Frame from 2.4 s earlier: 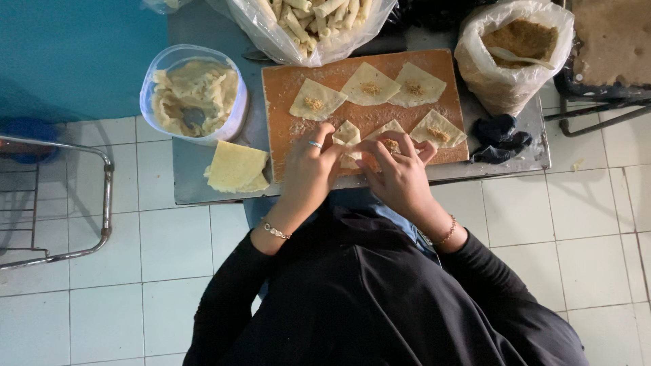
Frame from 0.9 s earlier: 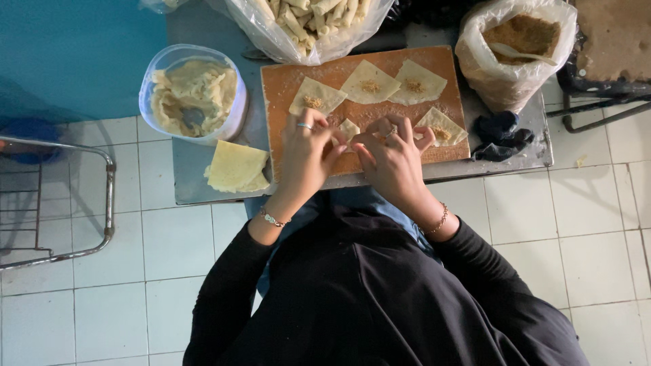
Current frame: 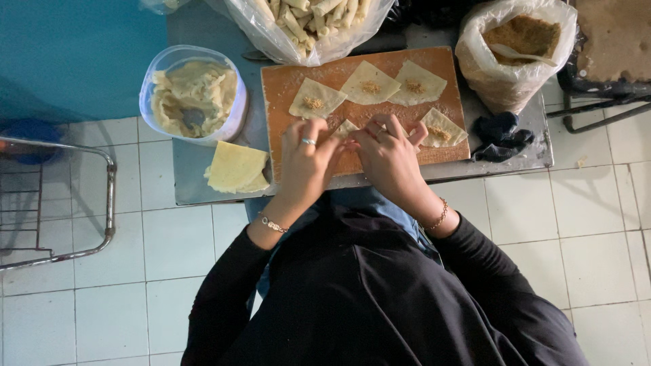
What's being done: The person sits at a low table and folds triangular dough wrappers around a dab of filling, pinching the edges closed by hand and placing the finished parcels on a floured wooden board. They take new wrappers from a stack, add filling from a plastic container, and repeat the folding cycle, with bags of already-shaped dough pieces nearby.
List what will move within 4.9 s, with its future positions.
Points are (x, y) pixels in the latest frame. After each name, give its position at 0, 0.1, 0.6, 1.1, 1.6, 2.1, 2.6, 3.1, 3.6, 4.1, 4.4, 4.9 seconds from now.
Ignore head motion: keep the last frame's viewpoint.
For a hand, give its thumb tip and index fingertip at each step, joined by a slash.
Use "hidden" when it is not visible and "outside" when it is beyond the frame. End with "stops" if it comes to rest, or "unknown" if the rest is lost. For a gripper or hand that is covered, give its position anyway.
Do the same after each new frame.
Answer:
filled dough wrapper: (346, 131) (344, 132) (346, 128) (348, 125) (350, 122) (343, 114) (354, 115) (359, 79) hidden hidden hidden hidden
left hand: (346, 150)/(339, 138) (345, 153)/(341, 144) (343, 143)/(340, 135) (345, 148)/(338, 117) (339, 141)/(340, 111) (345, 136)/(344, 115) (339, 124)/(342, 111) (340, 88)/(344, 75) (370, 141)/(367, 122) (362, 163)/(369, 149) (357, 152)/(357, 136) (364, 154)/(359, 145)
right hand: (353, 146)/(352, 136) (352, 147)/(351, 139) (352, 144)/(351, 135) (360, 151)/(347, 124) (370, 136)/(356, 119) (371, 126)/(348, 109) (403, 134)/(384, 120) (422, 134)/(417, 121) (401, 147)/(405, 138) (411, 144)/(400, 129) (408, 153)/(391, 133) (417, 152)/(401, 129)

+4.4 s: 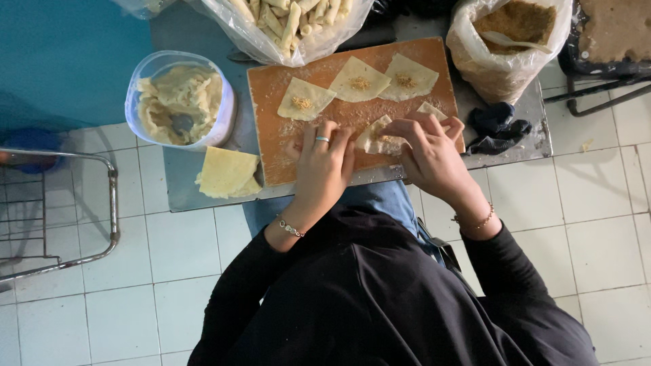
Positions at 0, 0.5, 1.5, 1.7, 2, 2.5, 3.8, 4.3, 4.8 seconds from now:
filled dough wrapper: (379, 137) (383, 137) (388, 136) (391, 139) (391, 139) (386, 137) (385, 124) stops
left hand: (352, 149)/(351, 132) (360, 151)/(354, 141) (378, 137)/(379, 128) (377, 138)/(388, 115) (376, 140)/(391, 116) (379, 143)/(392, 117) (377, 136)/(375, 131) (382, 135)/(373, 127) (381, 133)/(378, 128)
right hand: (404, 148)/(386, 128) (413, 146)/(396, 124) (399, 141)/(407, 133) (406, 153)/(419, 142) (407, 151)/(413, 142) (391, 151)/(398, 131) (389, 138)/(388, 133) (387, 140)/(390, 128) (386, 137)/(393, 127)

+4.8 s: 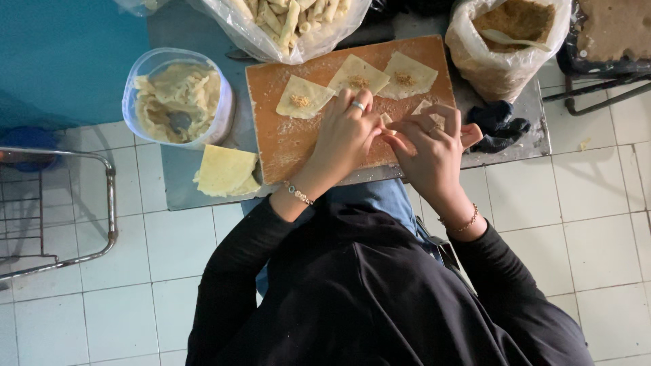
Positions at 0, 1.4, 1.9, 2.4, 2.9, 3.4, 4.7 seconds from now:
filled dough wrapper: (387, 125) (374, 109) hidden hidden hidden hidden hidden
dark wiping cloth: (498, 126) (498, 126) (498, 126) (498, 126) (488, 137) (479, 147) (501, 191)
left hand: (380, 131)/(377, 126) (340, 128)/(358, 94) (321, 144)/(330, 122) (319, 143)/(321, 128) (329, 150)/(327, 135) (332, 147)/(326, 136) (325, 158)/(327, 146)
right hand: (385, 136)/(391, 126) (383, 120)/(382, 112) (366, 77)/(355, 57) (394, 50)/(394, 44) (345, 42)/(338, 29) (431, 93)/(428, 79) (521, 189)/(490, 179)

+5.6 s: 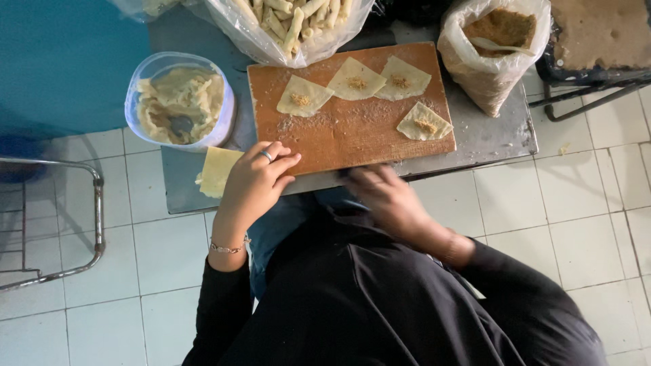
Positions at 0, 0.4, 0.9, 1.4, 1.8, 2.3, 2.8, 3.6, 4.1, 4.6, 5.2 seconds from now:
filled dough wrapper: (424, 124) (424, 124) (424, 124) (424, 124) (424, 124) (424, 124) (424, 124) (433, 121) (433, 122) (428, 111) (430, 117)
dark wiping cloth: (352, 177) (579, 144) (473, 143) (463, 102) (460, 97) (497, 138) (483, 128) (509, 123) stops
left hand: (291, 179)/(299, 156) (293, 178)/(299, 157) (291, 177)/(297, 156) (292, 177)/(297, 157) (291, 179)/(296, 159) (293, 179)/(298, 158) (391, 136)/(376, 134) (406, 134)/(412, 117) (410, 131)/(419, 113) (414, 137)/(428, 117) (408, 137)/(409, 130)
right hand: (369, 195)/(348, 179) (574, 149)/(565, 137) (483, 141)/(479, 124) (462, 100)/(468, 92) (454, 115)/(452, 100) (511, 135)/(516, 145) (487, 141)/(489, 135) (439, 134)/(444, 129) (440, 131)/(448, 123) (430, 129)/(445, 100) (432, 139)/(433, 102)

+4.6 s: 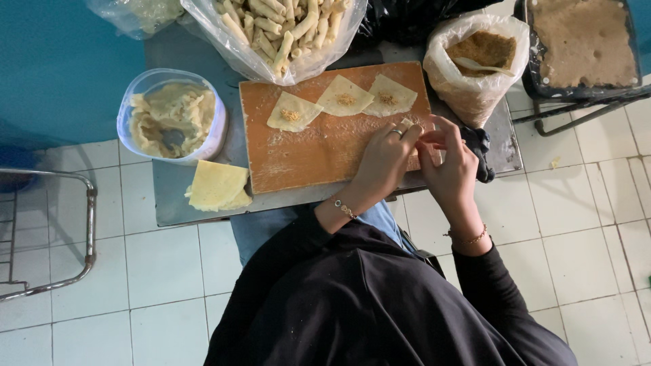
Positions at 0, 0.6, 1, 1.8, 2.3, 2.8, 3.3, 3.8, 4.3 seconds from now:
filled dough wrapper: (409, 129) (409, 134) (408, 128) (409, 127) (406, 127) (405, 123) (404, 119) (359, 156) hidden
left hand: (404, 151)/(417, 132) (399, 152)/(400, 145) (411, 138)/(402, 138) (406, 140)/(399, 137) (395, 141)/(395, 138) (390, 145)/(389, 136) (383, 139)/(394, 105) (295, 132)/(288, 125) (276, 121)/(270, 122)
right hand: (420, 143)/(433, 116) (422, 153)/(422, 118) (419, 138)/(421, 131) (414, 141)/(415, 136) (413, 140)/(415, 133) (420, 145)/(405, 123) (410, 123)/(408, 113) (362, 144)/(361, 135) (317, 108)/(321, 101)

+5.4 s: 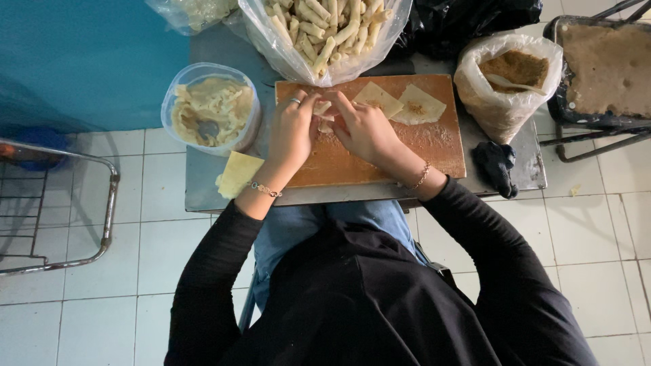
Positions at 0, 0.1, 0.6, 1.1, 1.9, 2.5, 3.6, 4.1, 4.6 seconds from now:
left hand: (314, 117)/(320, 99) (314, 117)/(316, 115) (319, 129)/(316, 120) (323, 144)/(321, 137) (326, 139)/(321, 136) (321, 135)/(315, 132) (309, 132)/(311, 102) (301, 129)/(303, 98) (272, 155)/(275, 143)
right hand: (332, 125)/(325, 94) (335, 129)/(324, 94) (329, 119)/(321, 103) (335, 140)/(326, 126) (337, 137)/(332, 134) (330, 135)/(329, 129) (337, 130)/(324, 112) (328, 124)/(329, 115) (583, 43)/(582, 33)

